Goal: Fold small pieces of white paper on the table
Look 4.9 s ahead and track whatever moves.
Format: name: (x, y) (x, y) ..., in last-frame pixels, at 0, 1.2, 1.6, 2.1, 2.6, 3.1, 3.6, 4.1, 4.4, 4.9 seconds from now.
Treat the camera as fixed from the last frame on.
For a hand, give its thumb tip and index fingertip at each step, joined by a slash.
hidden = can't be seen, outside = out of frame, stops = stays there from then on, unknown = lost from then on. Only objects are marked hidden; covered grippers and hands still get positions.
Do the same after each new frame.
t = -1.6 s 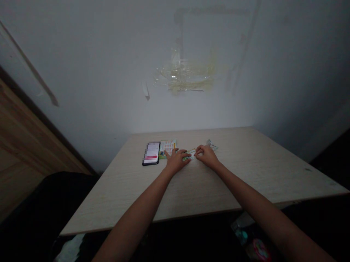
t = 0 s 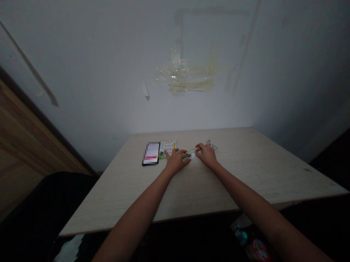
left hand: (190, 160)/(191, 156) (190, 160)/(191, 156) (190, 160)/(191, 156) (190, 160)/(191, 156) (190, 160)/(191, 156) (191, 160)/(192, 156) (188, 162)/(189, 159) stops
right hand: (197, 152)/(196, 148) (195, 159)/(195, 148) (196, 156)/(195, 151) (196, 153)/(197, 150) (199, 151)/(197, 148) (195, 156)/(193, 156) (195, 158)/(192, 157) (194, 158)/(192, 158) (192, 161)/(192, 158) (191, 161)/(193, 159)

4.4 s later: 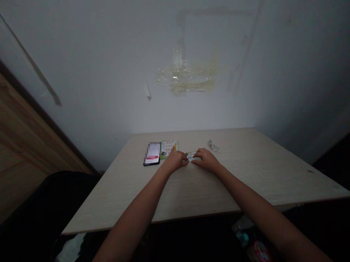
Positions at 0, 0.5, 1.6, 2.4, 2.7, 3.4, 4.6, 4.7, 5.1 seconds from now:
left hand: (187, 162)/(188, 164) (188, 162)/(189, 161) (188, 160)/(190, 158) stops

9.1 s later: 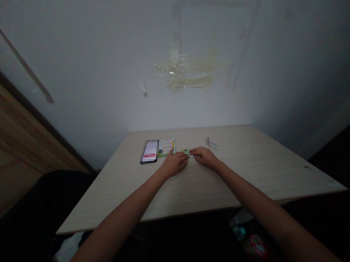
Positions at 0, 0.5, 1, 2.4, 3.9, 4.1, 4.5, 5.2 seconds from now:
left hand: (187, 162)/(190, 159) (187, 164)/(191, 159) (188, 164)/(191, 159) (187, 162)/(190, 159) (187, 162)/(190, 159) (187, 162)/(191, 159) (186, 161)/(190, 159) (182, 158)/(184, 155)

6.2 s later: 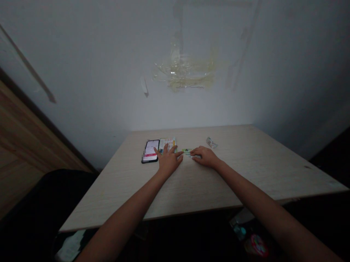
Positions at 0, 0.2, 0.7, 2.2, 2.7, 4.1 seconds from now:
left hand: (183, 156)/(184, 152) (183, 156)/(184, 152) (183, 156)/(183, 152) (186, 154)/(185, 155) (190, 157)/(186, 154) (184, 155)/(183, 154)

